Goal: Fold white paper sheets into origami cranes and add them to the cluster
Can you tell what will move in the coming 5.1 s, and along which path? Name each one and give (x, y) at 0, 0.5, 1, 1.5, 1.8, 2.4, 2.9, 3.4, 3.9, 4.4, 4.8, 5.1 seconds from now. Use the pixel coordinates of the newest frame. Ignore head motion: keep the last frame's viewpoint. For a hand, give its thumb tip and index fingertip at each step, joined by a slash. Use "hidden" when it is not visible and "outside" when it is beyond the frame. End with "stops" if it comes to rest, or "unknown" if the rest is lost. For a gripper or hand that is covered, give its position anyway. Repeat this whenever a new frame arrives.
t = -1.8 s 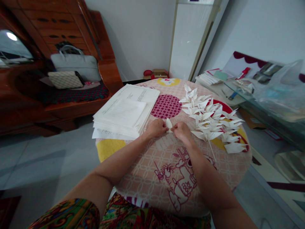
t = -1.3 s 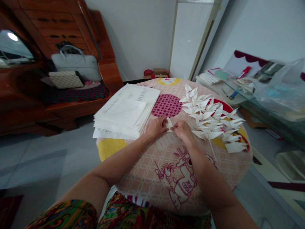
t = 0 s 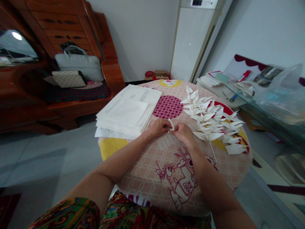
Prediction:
left hand: (168, 130)/(172, 130) (167, 130)/(172, 129) (168, 129)/(170, 120) (170, 129)/(172, 117) (173, 128)/(175, 118) (175, 125)/(173, 124) (172, 123)/(169, 130) (170, 124)/(169, 130) (171, 124)/(169, 131) (171, 125)/(167, 132) (171, 125)/(169, 131) (172, 126)/(170, 130)
right hand: (170, 132)/(174, 131) (168, 131)/(173, 130) (172, 131)/(174, 131) (172, 131)/(173, 130) (172, 129)/(174, 131) (173, 126)/(177, 126) (176, 124)/(176, 124) (175, 125)/(176, 126) (175, 125)/(175, 127) (174, 125)/(175, 129) stops

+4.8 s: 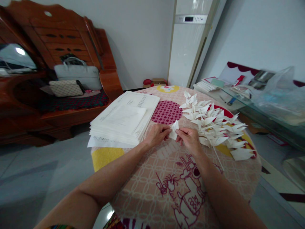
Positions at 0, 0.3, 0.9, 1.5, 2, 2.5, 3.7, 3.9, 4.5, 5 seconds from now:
white paper crane: (174, 130) (174, 131) (180, 134) (180, 134) (180, 132) (181, 131) (177, 129) stops
left hand: (172, 130)/(169, 137) (173, 131)/(170, 136) (177, 135)/(171, 141) (179, 135)/(174, 140) (183, 139)/(177, 143) (179, 136)/(174, 134) (171, 132)/(172, 129) (171, 132)/(172, 129) (172, 131)/(174, 128) (172, 132)/(172, 130)
right hand: (175, 130)/(176, 137) (174, 131)/(174, 136) (179, 129)/(181, 133) (179, 128)/(182, 132) (179, 129)/(181, 132) (182, 126)/(183, 130) (177, 129)/(176, 133) (178, 129)/(176, 131) stops

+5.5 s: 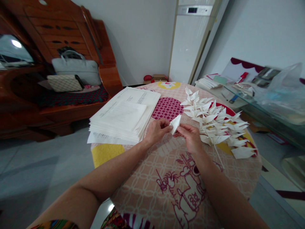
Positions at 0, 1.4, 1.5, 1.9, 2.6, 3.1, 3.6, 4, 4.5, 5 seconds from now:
white paper crane: (175, 124) (176, 124) (176, 124) (176, 124) (174, 128) (173, 132) stops
left hand: (173, 127)/(170, 129) (172, 129)/(172, 130) (172, 130)/(172, 130) (175, 130)/(173, 130) (177, 129)/(174, 132) (174, 138)/(174, 133) (175, 134)/(172, 132) stops
right hand: (177, 128)/(175, 125) (176, 128)/(176, 124) (175, 129)/(175, 125) (175, 128)/(177, 130) (174, 129)/(177, 134) (174, 131)/(175, 134) (174, 131)/(175, 134) (174, 130)/(176, 135) (175, 131)/(178, 135) (181, 128)/(180, 126)

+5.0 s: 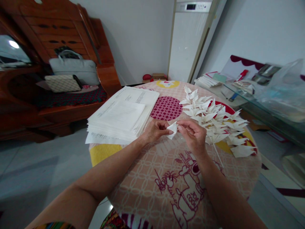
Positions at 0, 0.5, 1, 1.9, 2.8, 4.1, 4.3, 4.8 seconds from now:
right hand: (180, 128)/(178, 125) (179, 128)/(180, 126) (177, 131)/(178, 129) (177, 130)/(175, 128) (176, 133)/(174, 133) (179, 130)/(181, 137) (179, 131)/(181, 138) (178, 129)/(179, 137)

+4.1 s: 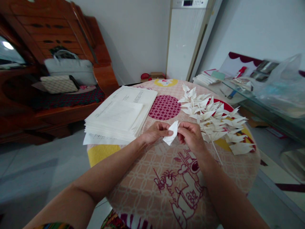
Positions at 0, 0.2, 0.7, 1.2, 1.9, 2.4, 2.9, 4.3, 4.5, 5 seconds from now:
white paper crane: (172, 133) (171, 133) (170, 134) (171, 134) (171, 133) (171, 134) (171, 134) (170, 135) (170, 133) (170, 126)
right hand: (177, 129)/(180, 136) (177, 130)/(179, 137) (176, 128)/(177, 136) (177, 127)/(179, 136) (175, 131)/(178, 135) (176, 130)/(177, 133) (176, 129)/(179, 136) (173, 129)/(179, 137) (176, 124)/(178, 134) (171, 133)/(171, 132)

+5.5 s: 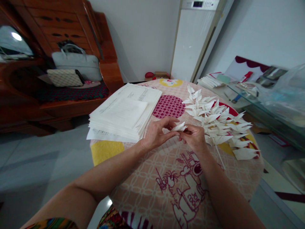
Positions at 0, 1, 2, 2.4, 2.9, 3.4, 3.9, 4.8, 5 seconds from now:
white paper crane: (180, 127) (180, 128) (179, 133) (178, 134) (176, 136) (174, 138) (174, 137) (179, 125) (176, 125)
left hand: (180, 134)/(178, 124) (179, 130)/(175, 129) (182, 136)/(177, 136) (181, 136)/(177, 136) (182, 135)/(177, 136) (179, 133)/(176, 131) (178, 133)/(176, 134) (179, 129)/(176, 127) (179, 129)/(174, 125)
right hand: (175, 133)/(177, 133) (175, 132)/(177, 133) (172, 138)/(177, 141) (171, 140)/(177, 144) (171, 142)/(175, 145) (172, 142)/(174, 143) (172, 142)/(177, 144) (177, 130)/(179, 135) (175, 131)/(173, 129)

